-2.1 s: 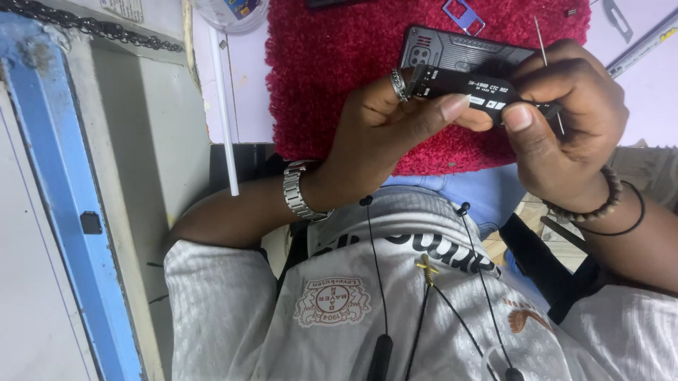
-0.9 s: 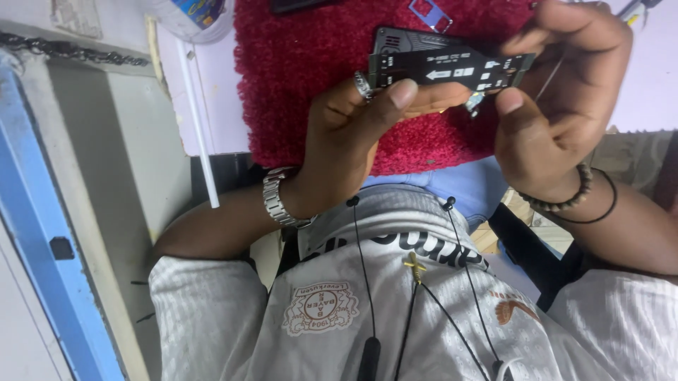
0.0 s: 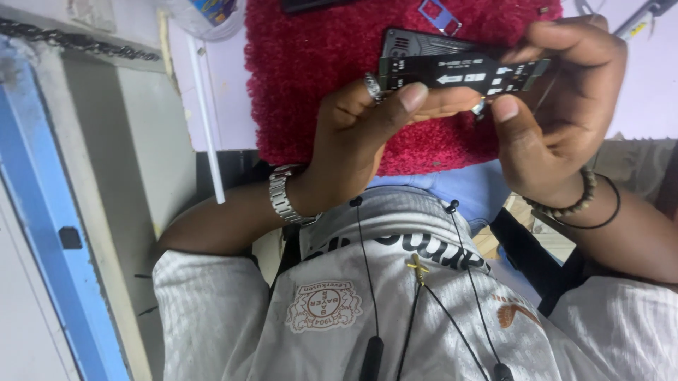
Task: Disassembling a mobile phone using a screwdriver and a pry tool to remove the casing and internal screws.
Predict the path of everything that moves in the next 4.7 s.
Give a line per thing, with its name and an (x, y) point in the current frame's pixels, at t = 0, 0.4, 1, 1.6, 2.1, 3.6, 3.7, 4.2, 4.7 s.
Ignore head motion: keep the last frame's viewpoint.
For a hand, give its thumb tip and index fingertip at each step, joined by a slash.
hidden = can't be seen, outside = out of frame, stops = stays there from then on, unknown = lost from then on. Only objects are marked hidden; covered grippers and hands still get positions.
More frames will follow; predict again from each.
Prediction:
black and orange flex cable: (466, 75) (463, 74) (464, 77) (464, 78) (463, 75) (422, 85) (428, 90) (426, 88) (433, 85)
thin metal needle tool: (547, 93) hidden hidden hidden hidden hidden hidden hidden (491, 127)
left hand: (419, 92)/(463, 90) (412, 89)/(462, 90) (413, 94)/(461, 94) (416, 93)/(462, 94) (421, 90)/(463, 91) (425, 91)/(449, 58) (431, 93)/(453, 65) (431, 97)/(451, 70) (436, 98)/(459, 61)
right hand: (507, 97)/(545, 35) (507, 97)/(544, 40) (504, 104)/(539, 51) (480, 95)/(536, 48) (479, 93)/(523, 52) (424, 174)/(436, 133) (433, 158)/(478, 139) (515, 183)/(497, 97) (480, 124)/(475, 120)

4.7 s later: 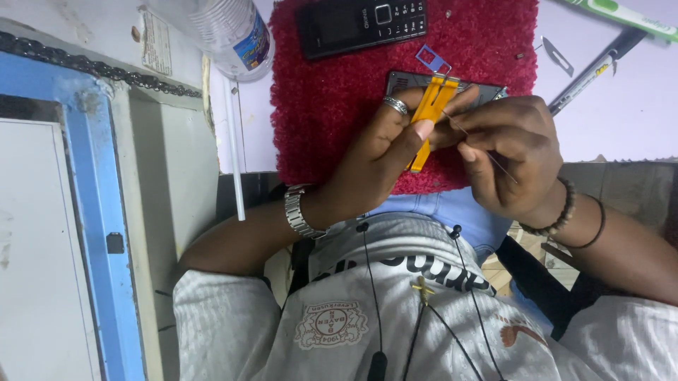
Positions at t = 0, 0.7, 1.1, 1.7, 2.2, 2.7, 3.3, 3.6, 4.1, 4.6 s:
thin metal needle tool: (482, 151) (465, 139) (461, 146) (462, 150) (461, 159) (433, 138) (437, 134) (440, 134) (441, 134) (438, 145)
left hand: (432, 126)/(451, 98) (432, 129)/(457, 93) (433, 128)/(463, 94) (434, 135)/(460, 94) (435, 148)/(453, 89) stops
right hand: (472, 149)/(468, 146) (464, 148)/(464, 138) (458, 152)/(456, 145) (461, 155)/(461, 154) (447, 152)/(462, 165) (448, 161)/(458, 158) (455, 151)/(458, 157) (459, 152)/(462, 157) (459, 148)/(462, 155) (453, 160)/(456, 161)

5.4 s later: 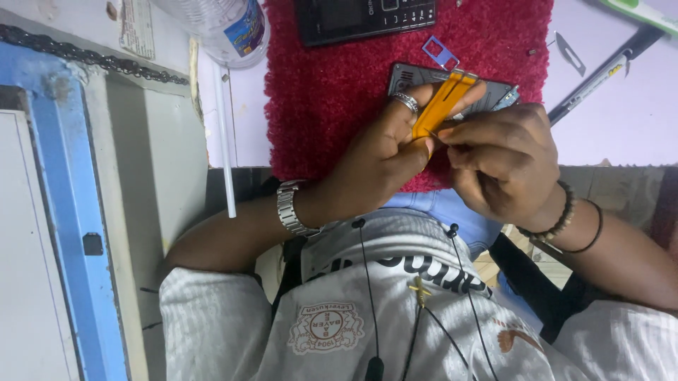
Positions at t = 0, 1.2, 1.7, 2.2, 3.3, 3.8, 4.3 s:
black and orange flex cable: (433, 114) (435, 114) (430, 121) (435, 119) (425, 123) (429, 106) (425, 103)
thin metal needle tool: (441, 139) (448, 133) (449, 143) hidden hidden hidden (522, 123)
left hand: (436, 144)/(462, 88) (437, 145)/(463, 88) (439, 148)/(468, 95) (442, 137)/(456, 101) (432, 144)/(455, 100) (435, 126)/(451, 89) (432, 125)/(432, 39)
right hand: (455, 160)/(461, 158) (462, 159)/(469, 156) (471, 177)/(462, 165) (528, 325)/(548, 302) (551, 357)/(505, 335) (562, 260)/(572, 212) (500, 58)/(494, 44)

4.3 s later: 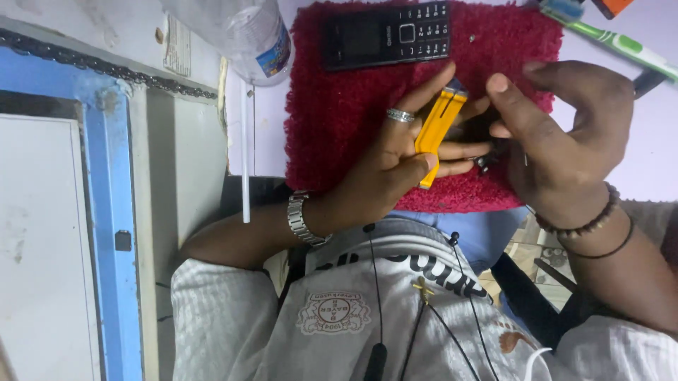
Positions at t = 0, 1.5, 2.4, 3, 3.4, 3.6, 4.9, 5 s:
black and orange flex cable: (434, 132) (436, 134) (423, 125) (422, 117) (422, 121) (423, 115) (384, 105) (384, 105)
thin metal needle tool: (525, 158) hidden (466, 153) (455, 142) (461, 127) (466, 131) hidden hidden
left hand: (440, 155)/(444, 72) (436, 159)/(445, 104) (428, 136)/(451, 90) (404, 115)/(460, 79) (389, 107)/(450, 75) (411, 122)/(452, 73) (376, 144)/(376, 84) (379, 140)/(366, 81)
right hand: (507, 95)/(502, 83) (488, 140)/(485, 137) (484, 154)/(490, 145) (470, 152)/(471, 154) (465, 143)/(476, 134) (470, 141)/(481, 143) unknown

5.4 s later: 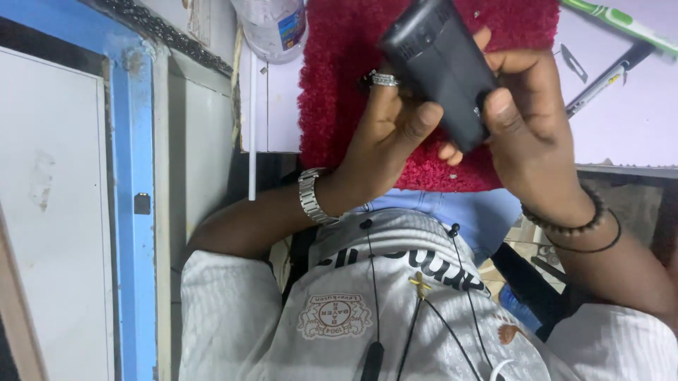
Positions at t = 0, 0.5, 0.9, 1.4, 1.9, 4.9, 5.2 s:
black keypad phone: (443, 72) (412, 70) (420, 78) (411, 83) (418, 90) (388, 79) (390, 87)
black phone back cover: (445, 76) (422, 74) (425, 79) (459, 67) (523, 45) hidden hidden
left hand: (439, 112)/(435, 45) (426, 98)/(378, 21) (439, 106)/(382, 25) (424, 97)/(378, 24) (413, 97)/(428, 57) (350, 63)/(429, 76) (346, 53)/(414, 72)
right hand: (494, 100)/(481, 72) (457, 143)/(452, 103) (462, 143)/(456, 104) (508, 127)/(489, 81) (569, 46)/(565, 27) unknown

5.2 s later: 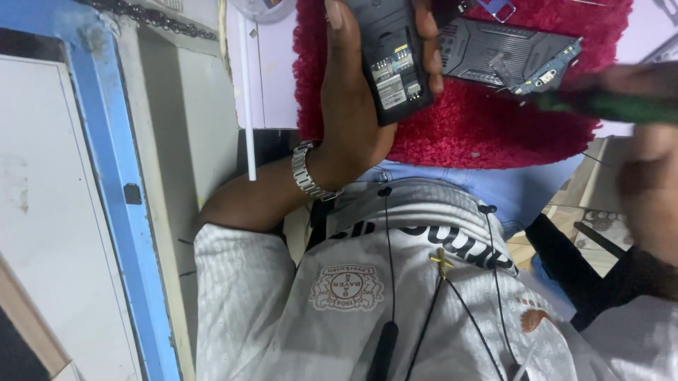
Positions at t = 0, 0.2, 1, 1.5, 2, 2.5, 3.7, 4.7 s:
green screwdriver: (604, 105) (544, 119) (542, 125) (503, 131) (509, 115) (511, 118) (520, 116) (525, 116)
left hand: (330, 10)/(425, 27) (335, 12)/(419, 27) (337, 18)/(423, 28) (352, 27)/(424, 31) (348, 11)/(415, 21) (342, 21)/(419, 24) stops
right hand: (659, 106)/(614, 80) (550, 131)/(575, 88) (545, 130)/(521, 104) (501, 179)/(525, 127) (526, 132)/(538, 102) (527, 147)/(531, 132) (551, 133)/(549, 112) (561, 132)/(559, 120)

